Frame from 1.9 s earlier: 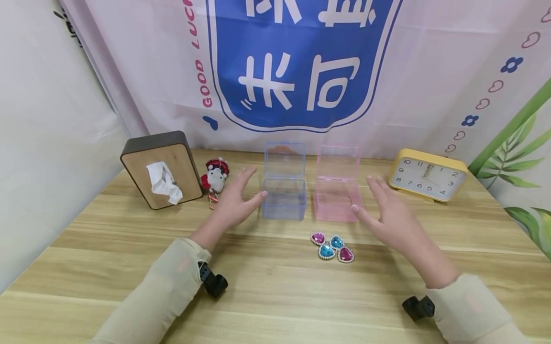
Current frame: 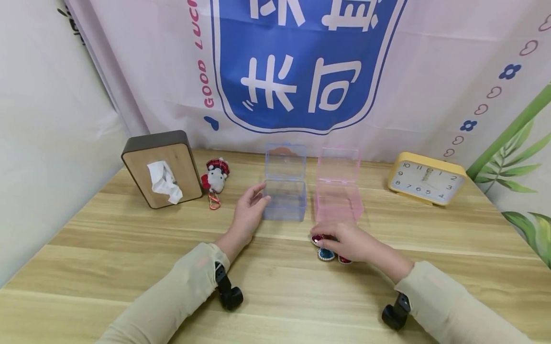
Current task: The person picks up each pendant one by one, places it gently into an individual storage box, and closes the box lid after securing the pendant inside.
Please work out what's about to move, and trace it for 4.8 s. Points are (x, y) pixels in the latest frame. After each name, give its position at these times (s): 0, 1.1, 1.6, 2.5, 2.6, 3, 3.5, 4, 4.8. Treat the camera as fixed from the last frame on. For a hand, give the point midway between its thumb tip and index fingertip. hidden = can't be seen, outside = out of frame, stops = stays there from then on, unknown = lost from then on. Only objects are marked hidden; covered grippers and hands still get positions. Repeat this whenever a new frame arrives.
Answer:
pink heart pendant: (318, 239) (320, 236) (317, 235) (304, 208) (302, 204) (294, 197) (288, 200) (285, 211) (285, 211)
right hand: (306, 239) (308, 237) (310, 230) (299, 202) (297, 199) (290, 192) (283, 195) (286, 194) (301, 209)

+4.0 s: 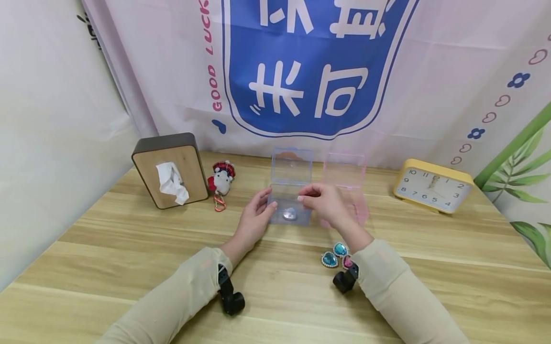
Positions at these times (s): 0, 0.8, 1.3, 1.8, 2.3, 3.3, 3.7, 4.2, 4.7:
blue heart pendant: (330, 259) (330, 259) (330, 259) (330, 259) (328, 258) (328, 254) (326, 252) (317, 234) (311, 210)
right hand: (291, 197) (306, 213) (314, 234) (316, 252) (315, 256) (318, 255) (316, 252) (312, 230) (309, 206)

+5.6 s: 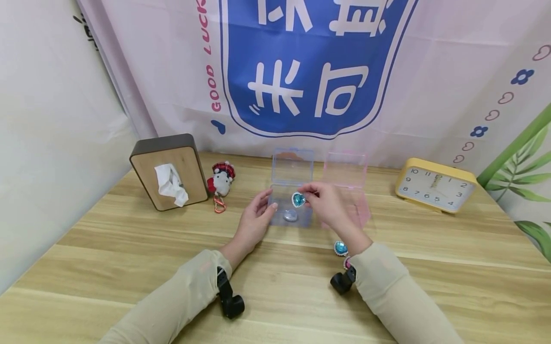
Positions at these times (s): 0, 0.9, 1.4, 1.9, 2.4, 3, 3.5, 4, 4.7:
blue heart pendant: (298, 200) (303, 219) (303, 219) (303, 219) (303, 219) hidden hidden hidden hidden
right hand: (294, 193) (293, 194) (307, 190) (323, 198) (333, 219) (333, 240) (331, 245) (332, 247) (339, 243)

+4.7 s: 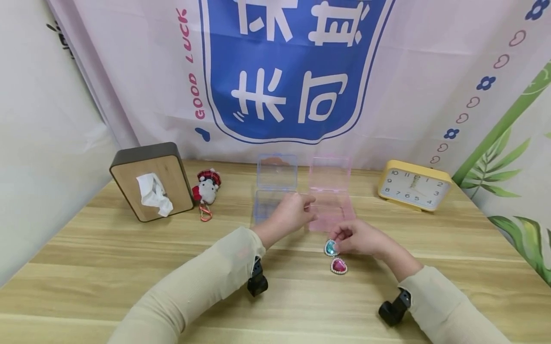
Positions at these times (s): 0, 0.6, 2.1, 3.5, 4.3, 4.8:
blue heart pendant: (331, 247) (335, 246) (338, 204) (320, 212) stops
right hand: (325, 245) (327, 241) (334, 201) (327, 204) (337, 215) (337, 232)

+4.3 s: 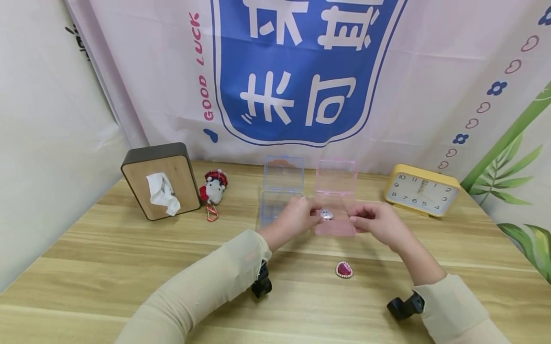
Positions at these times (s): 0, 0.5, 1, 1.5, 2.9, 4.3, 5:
pink heart pendant: (343, 269) (343, 269) (343, 269) (344, 269) (347, 252) (341, 211) (336, 217)
right hand: (343, 218) (343, 235) (336, 253) (332, 262) (339, 246) (336, 205) (329, 210)

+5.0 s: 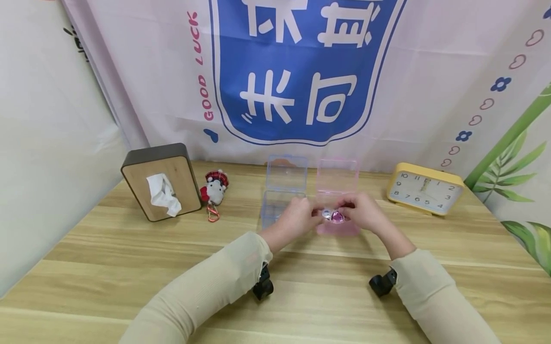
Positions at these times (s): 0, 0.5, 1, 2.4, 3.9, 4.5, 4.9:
translucent pink lidded box: (337, 197) (337, 197) (337, 197) (339, 197) (340, 203) (340, 208) (340, 212)
left hand: (319, 214) (318, 214) (317, 217) (318, 216) (318, 214) (316, 207) (317, 188)
right hand: (330, 210) (331, 206) (340, 186) (356, 155) (356, 170) (356, 183) (356, 190)

